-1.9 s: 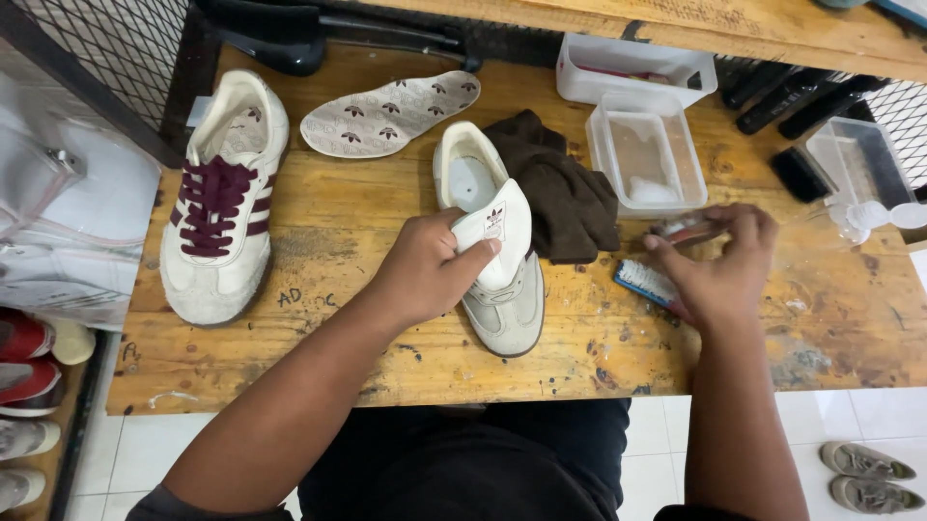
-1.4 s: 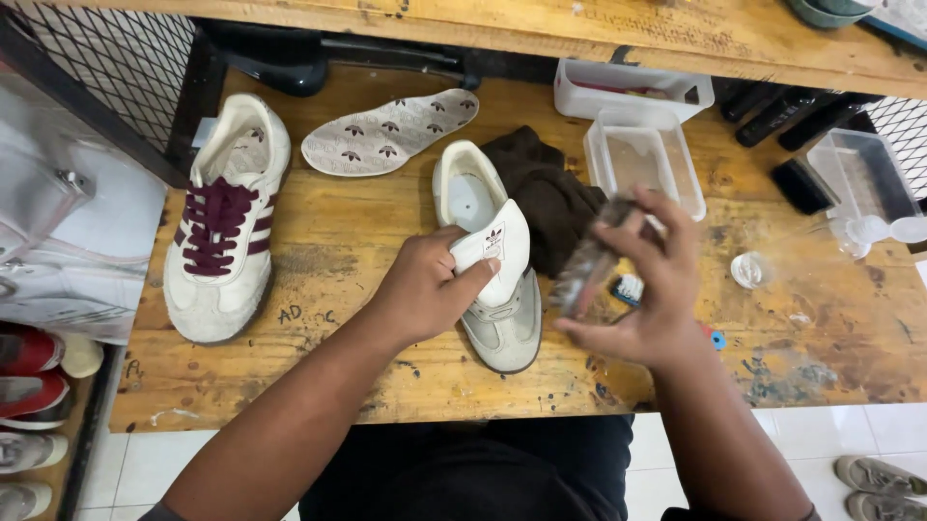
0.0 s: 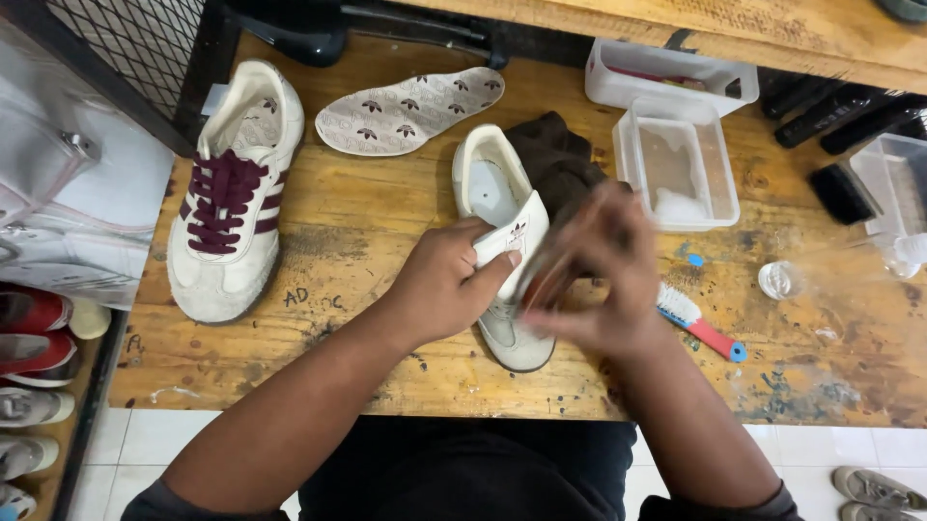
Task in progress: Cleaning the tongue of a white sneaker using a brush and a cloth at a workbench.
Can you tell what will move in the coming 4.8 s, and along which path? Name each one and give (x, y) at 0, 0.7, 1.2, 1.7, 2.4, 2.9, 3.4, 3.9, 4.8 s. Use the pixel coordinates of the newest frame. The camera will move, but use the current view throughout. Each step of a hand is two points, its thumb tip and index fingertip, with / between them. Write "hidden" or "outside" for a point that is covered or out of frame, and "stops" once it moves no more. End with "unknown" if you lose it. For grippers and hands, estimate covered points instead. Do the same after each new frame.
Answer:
brown wooden shoe brush: (568, 253) (548, 270) (584, 231) (554, 257) (549, 250) (559, 245) (507, 302) (525, 286) (515, 296)
left hand: (510, 248)/(507, 258) (511, 252)/(503, 262) (515, 252)/(503, 271) (513, 246)/(493, 263) (512, 240)/(489, 281) (512, 241)/(471, 279) (511, 239)/(506, 272) (510, 239)/(490, 274) (505, 241)/(486, 277)
right hand: (516, 318)/(562, 237) (496, 333)/(550, 252) (522, 273)/(585, 209) (492, 318)/(544, 249) (498, 298)/(563, 233) (514, 283)/(576, 228) (470, 363)/(510, 292) (483, 343)/(539, 268) (480, 358)/(517, 280)

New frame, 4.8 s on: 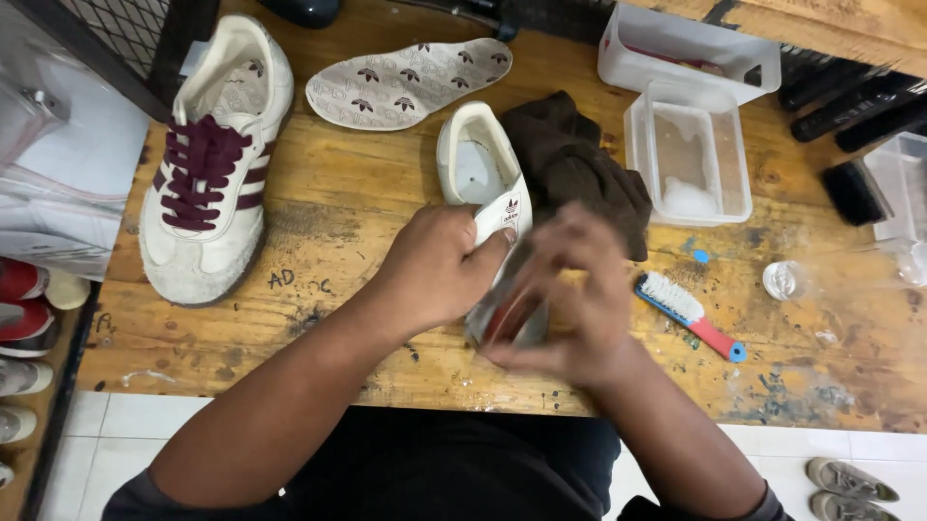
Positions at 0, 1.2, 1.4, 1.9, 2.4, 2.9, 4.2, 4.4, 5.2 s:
white sneaker without laces: (492, 232) (492, 230) (495, 234) (495, 234) (489, 228) (491, 231) (517, 230) (511, 235) (511, 238)
brown wooden shoe brush: (519, 292) (495, 309) (567, 231) (536, 272) (487, 314) (547, 244) (620, 238) (625, 236) (613, 235)
left hand: (509, 232)/(486, 269) (508, 232)/(488, 266) (509, 234)/(479, 269) (509, 233)/(479, 268) (509, 228)/(487, 261) (509, 231)/(478, 263) (514, 238)/(522, 245) (503, 238)/(514, 245) (510, 254)/(511, 253)
right hand: (478, 357)/(522, 275) (464, 379)/(500, 300) (516, 279)/(583, 218) (493, 338)/(546, 281) (461, 392)/(487, 324) (509, 289)/(567, 218) (598, 309)/(651, 218) (602, 307)/(654, 215) (586, 306)/(638, 215)

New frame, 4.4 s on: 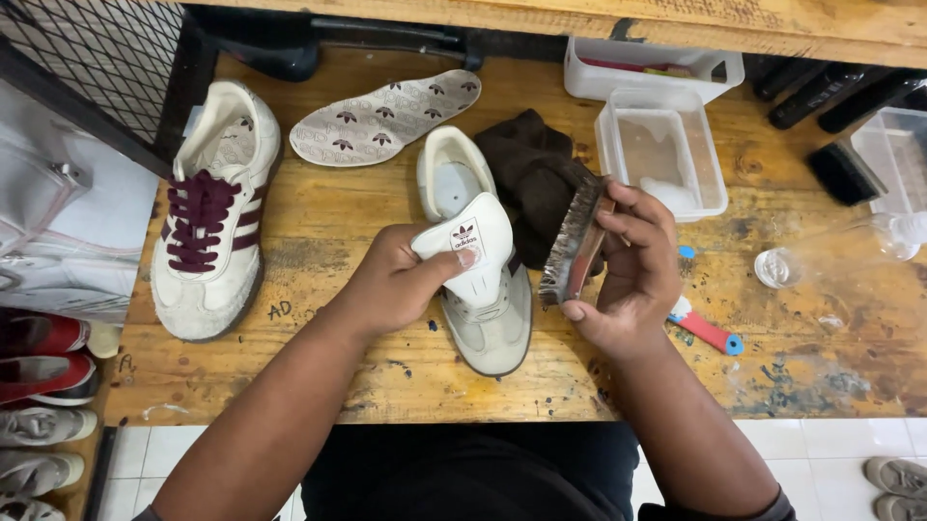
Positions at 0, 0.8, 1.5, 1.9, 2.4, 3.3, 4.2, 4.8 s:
brown wooden shoe brush: (577, 242) (565, 243) (507, 298) (498, 302) (486, 309) (479, 302) (488, 287) (509, 268)
right hand: (560, 311)/(604, 220) (545, 311)/(587, 221) (484, 379)/(491, 281) (480, 376)/(483, 299) (462, 387)/(468, 315) (453, 371)/(465, 297) (460, 341)/(474, 281) (473, 335)/(496, 260)

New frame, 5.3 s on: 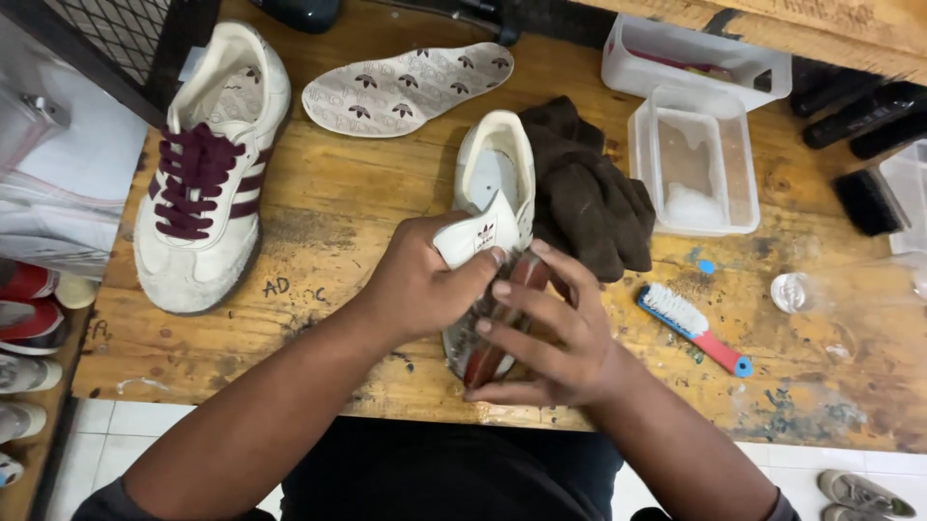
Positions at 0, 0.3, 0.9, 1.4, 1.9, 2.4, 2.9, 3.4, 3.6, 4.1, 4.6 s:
brown wooden shoe brush: (501, 320) (509, 316) (520, 300) (503, 315) (582, 239) (624, 242) (590, 275) (549, 274) (513, 298) (541, 274) (571, 239)
left hand: (496, 252)/(509, 254) (501, 254)/(494, 274) (504, 253)/(491, 274) (507, 251)/(497, 275) (505, 251)/(500, 264) (483, 279)/(501, 264) (497, 270)/(468, 279) (494, 258)/(471, 272) (494, 252)/(470, 270) (495, 249)/(470, 273) (491, 244)/(466, 276)
right hand: (462, 401)/(488, 329) (476, 389)/(487, 331) (499, 365)/(495, 333) (465, 387)/(480, 332) (532, 300)/(592, 231) (583, 304)/(652, 223) (528, 345)/(607, 262) (495, 338)/(520, 282) (466, 356)/(488, 304) (476, 336)/(508, 275) (509, 294)/(560, 227)

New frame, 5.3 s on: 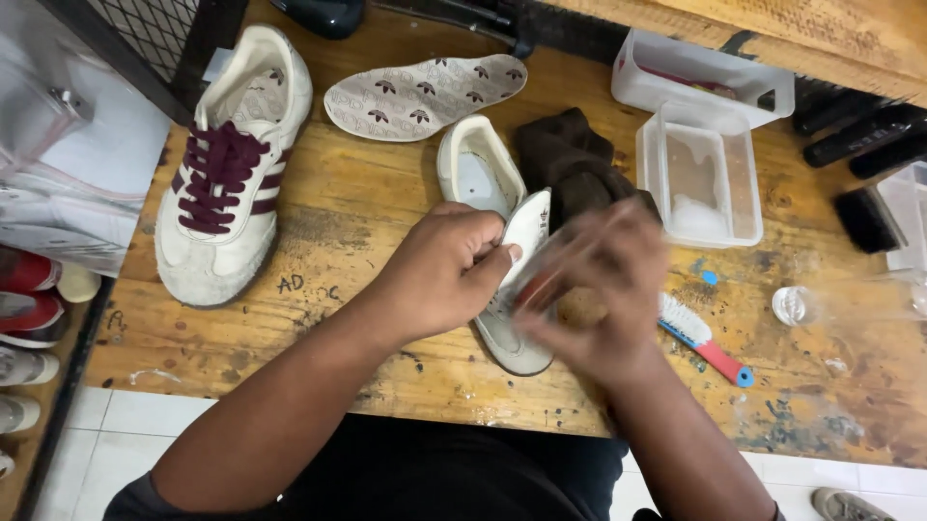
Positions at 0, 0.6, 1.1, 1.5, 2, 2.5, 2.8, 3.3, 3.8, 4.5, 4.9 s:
brown wooden shoe brush: (565, 262) (566, 254) (523, 297) (579, 236) (569, 253) (525, 296) (540, 288) (510, 300) (702, 255) (756, 291) (746, 281)
left hand: (509, 248)/(478, 271) (512, 248)/(472, 267) (511, 245)/(471, 267) (513, 250)/(468, 266) (510, 246)/(469, 266) (511, 242)/(474, 263) (509, 243)/(472, 264) (505, 243)/(468, 264) (510, 249)/(460, 265) (508, 243)/(504, 260) (507, 244)/(512, 248)
right hand: (502, 329)/(537, 271) (504, 291)/(522, 289) (480, 358)/(504, 293) (520, 281)/(577, 227) (504, 303)/(543, 250) (468, 360)/(492, 302) (481, 353)/(506, 292) (460, 367)/(486, 309) (650, 291)/(712, 241) (692, 289)/(755, 277) (688, 280)/(745, 275)

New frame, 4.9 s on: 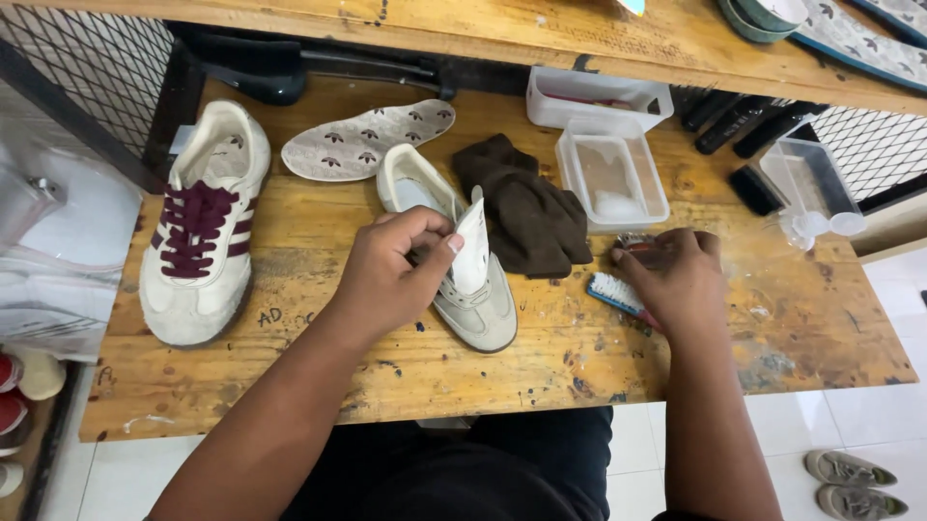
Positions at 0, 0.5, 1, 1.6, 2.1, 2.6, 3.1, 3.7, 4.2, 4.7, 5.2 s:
dark brown cloth: (527, 207) (527, 207) (503, 184) (459, 216) (472, 246) (583, 223) (487, 260) (465, 236) (563, 240) (512, 254) (477, 212)
left hand: (451, 240)/(456, 243) (456, 242)/(467, 222) (442, 236)/(447, 252) (434, 233)/(432, 263) (426, 235)/(434, 269) (442, 221)/(415, 261) (429, 223)/(431, 263) (427, 229)/(428, 265) (433, 220)/(427, 264) (426, 217)/(425, 263) (435, 219)/(434, 259)
right hand: (615, 257)/(660, 246) (558, 253)/(582, 211) (510, 246)/(495, 189) (481, 266)/(454, 224) (480, 308)/(460, 314) (640, 237)/(644, 197) (474, 319)/(463, 320) (462, 291)/(452, 289) (608, 243)/(591, 223) (532, 277)/(510, 282) (481, 282)/(465, 284)

